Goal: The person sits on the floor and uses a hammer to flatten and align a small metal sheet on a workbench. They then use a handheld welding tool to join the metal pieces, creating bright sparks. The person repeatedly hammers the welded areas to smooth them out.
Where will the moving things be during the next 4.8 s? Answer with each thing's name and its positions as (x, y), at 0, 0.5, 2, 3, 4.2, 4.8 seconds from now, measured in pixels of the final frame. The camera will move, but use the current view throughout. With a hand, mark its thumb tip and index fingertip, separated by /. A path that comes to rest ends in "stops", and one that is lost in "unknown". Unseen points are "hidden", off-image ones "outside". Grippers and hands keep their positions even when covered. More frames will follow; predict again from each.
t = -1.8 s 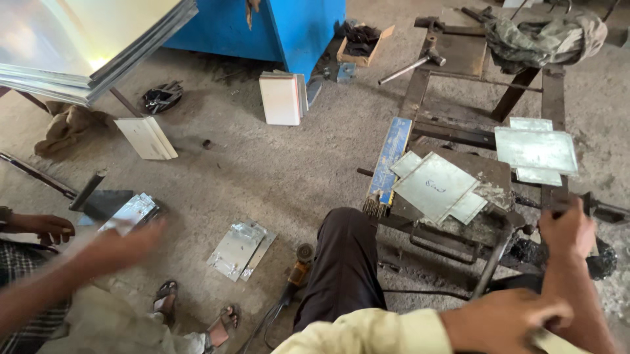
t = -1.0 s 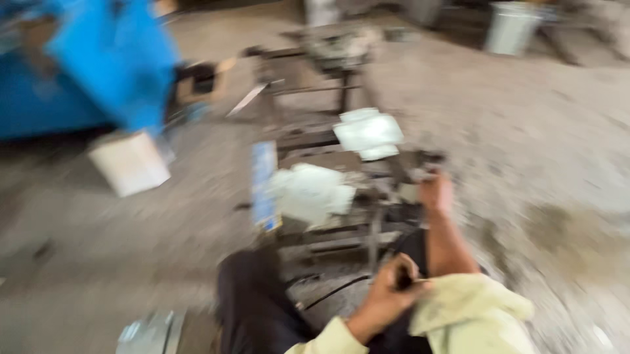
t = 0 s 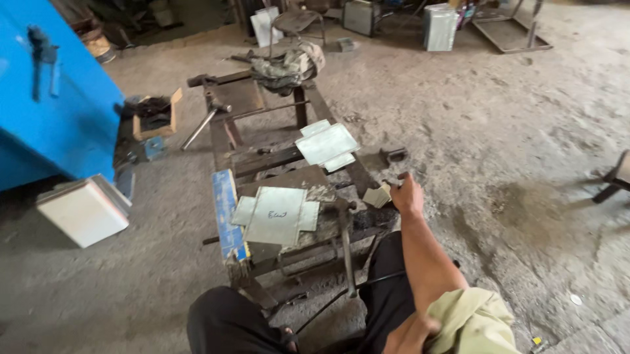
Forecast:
left hand: (447, 328)/(432, 316) (382, 285)/(370, 258) (255, 211)/(250, 203) (253, 218)/(245, 213) (189, 218)/(182, 217) (293, 244)/(292, 237)
right hand: (394, 185)/(399, 177) (372, 196)/(375, 182) (276, 276)/(271, 257) (230, 307)/(217, 305) outside (362, 236)/(363, 231)

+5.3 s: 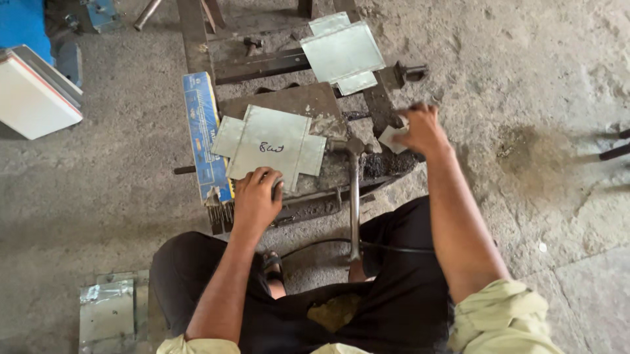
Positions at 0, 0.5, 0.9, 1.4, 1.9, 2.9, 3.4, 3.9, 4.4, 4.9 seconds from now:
notched metal sheet with black handwriting: (270, 148) (270, 148) (268, 148) (269, 148) (268, 151) (254, 149) (255, 149) (256, 149) (254, 150) (251, 155)
small square metal piece: hidden (400, 142) (324, 177) (318, 182) (314, 184) (307, 172) (306, 173) (309, 171) (307, 172) (306, 175)
left hand: (280, 185)/(279, 176) (280, 176)/(270, 166) (284, 180)/(236, 156) (275, 172)/(226, 153) (272, 176)/(228, 160) (267, 174)/(230, 158) (267, 177)/(231, 159) (269, 178)/(231, 156) (277, 182)/(245, 155) (275, 183)/(248, 157)
right hand: (390, 141)/(391, 114) (390, 136)/(394, 126) (327, 172)/(330, 164) (313, 186)/(313, 172) (321, 189)/(313, 183) (312, 179)/(311, 173) (311, 179)/(312, 170) (309, 194)/(294, 178) (301, 198)/(291, 178) (351, 161)/(355, 161)

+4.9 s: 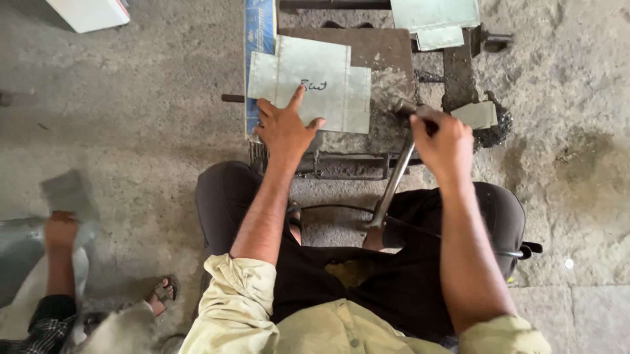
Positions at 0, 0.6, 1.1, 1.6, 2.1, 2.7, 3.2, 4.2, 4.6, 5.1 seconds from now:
ball-peen hammer with steel handle: (404, 157) (413, 134) stops
left hand: (322, 122)/(299, 86) (321, 120)/(297, 85) (320, 121)/(298, 86) (320, 122)/(298, 88) (319, 122)/(296, 87) (317, 124)/(292, 90) (313, 113)/(281, 80) (312, 115)/(295, 79) (338, 123)/(340, 107) (339, 116)/(342, 107)
right hand: (415, 117)/(417, 118) (367, 133)/(367, 124) (365, 129)/(364, 125) (363, 131)/(363, 125) (359, 130)/(361, 126) (359, 131)/(363, 130) (360, 133)/(362, 131) (364, 140)/(367, 118) (366, 139)/(365, 120) (367, 137)/(365, 123)

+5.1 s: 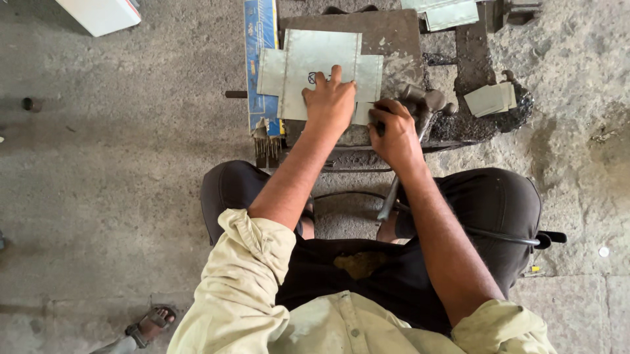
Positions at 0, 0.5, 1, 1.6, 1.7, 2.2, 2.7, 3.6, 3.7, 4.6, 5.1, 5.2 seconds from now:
notched metal sheet with black handwriting: (320, 77) (319, 74) (318, 75) (319, 74) (318, 74) (319, 75) (319, 77) (320, 71) (321, 71) (322, 65) stops
ball-peen hammer with steel handle: (424, 128) (424, 128) (424, 128) (424, 128) (424, 128) (424, 128) (424, 128) (424, 128) (424, 128) (418, 138) (419, 88) (368, 108)
left hand: (345, 104)/(348, 94) (340, 128)/(350, 116) (338, 129)/(353, 115) (345, 131)/(354, 115) (347, 128)/(354, 114) (341, 109)/(334, 99) (304, 90)/(252, 61) (301, 83)/(251, 52) (302, 83)/(252, 51) (302, 76)/(255, 48) stops
right hand: (374, 125)/(371, 111) (373, 124)/(371, 111) (371, 124)/(368, 113) (373, 122)/(372, 110) (375, 121)/(376, 109) (368, 126)/(375, 104) (363, 123)/(378, 96) (363, 122)/(373, 104) (363, 121)/(373, 107) (413, 129)/(437, 108) (416, 109)/(429, 77) (382, 108)/(384, 84)

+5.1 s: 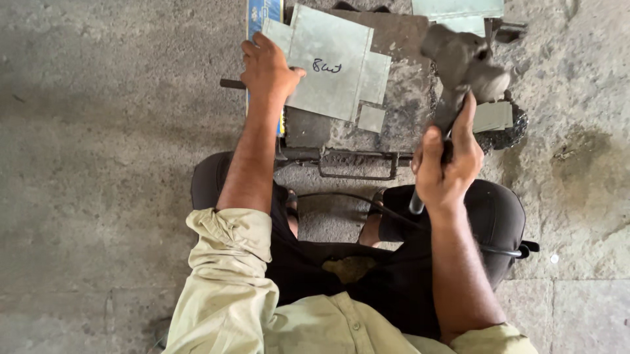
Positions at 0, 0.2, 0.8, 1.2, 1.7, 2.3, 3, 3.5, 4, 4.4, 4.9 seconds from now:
notched metal sheet with black handwriting: (326, 64) (327, 65) (324, 59) (322, 57) (323, 57) (322, 56) (321, 53) (320, 49) (316, 54) (317, 59) (320, 64)
ball-peen hammer with steel handle: (445, 113) (381, 123) (415, 105) (417, 103) (394, 118) (417, 100) (389, 104) (392, 116) (422, 111) (419, 125) (424, 111)
left hand: (302, 74)/(258, 43) (304, 72)/(259, 40) (301, 68)/(257, 38) (300, 67)/(255, 38) (301, 68)/(253, 37) (300, 66)/(249, 35) (301, 64)/(249, 35) (298, 64)/(248, 35) (294, 66)/(245, 34) (297, 72)/(245, 38) (300, 76)/(251, 47)
right hand: (435, 132)/(453, 102) (394, 124)/(398, 98) (406, 121)/(419, 91) (408, 117)/(421, 88) (400, 121)/(410, 96) (419, 112)/(430, 88) (391, 113)/(400, 87) (389, 127)/(402, 99) (412, 108)/(418, 102) (410, 112)/(423, 111) (379, 125)/(375, 118)

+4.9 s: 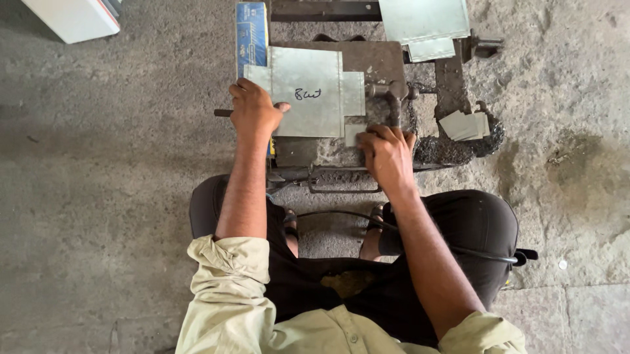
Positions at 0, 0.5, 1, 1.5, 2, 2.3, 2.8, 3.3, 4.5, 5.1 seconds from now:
small square metal piece: (354, 135) (353, 128) (352, 128) (354, 127) (356, 125) (355, 127) (353, 127) (351, 128) (358, 148) (355, 125)
left hand: (288, 105)/(242, 84) (288, 109)/(239, 86) (288, 110)/(241, 88) (287, 110)/(239, 89) (288, 111)/(237, 87) (290, 113)/(261, 76) (322, 137)/(335, 107) (331, 134)/(337, 117) (281, 110)/(253, 63) (290, 107)/(243, 86)
right hand: (363, 143)/(359, 137) (358, 139)/(358, 133) (355, 136)/(357, 130) (338, 149)/(337, 133) (341, 151)/(337, 134) (343, 159)/(338, 136) (342, 155)/(342, 137) (354, 146)/(356, 134) (350, 155)/(373, 132) (367, 127)/(356, 110)

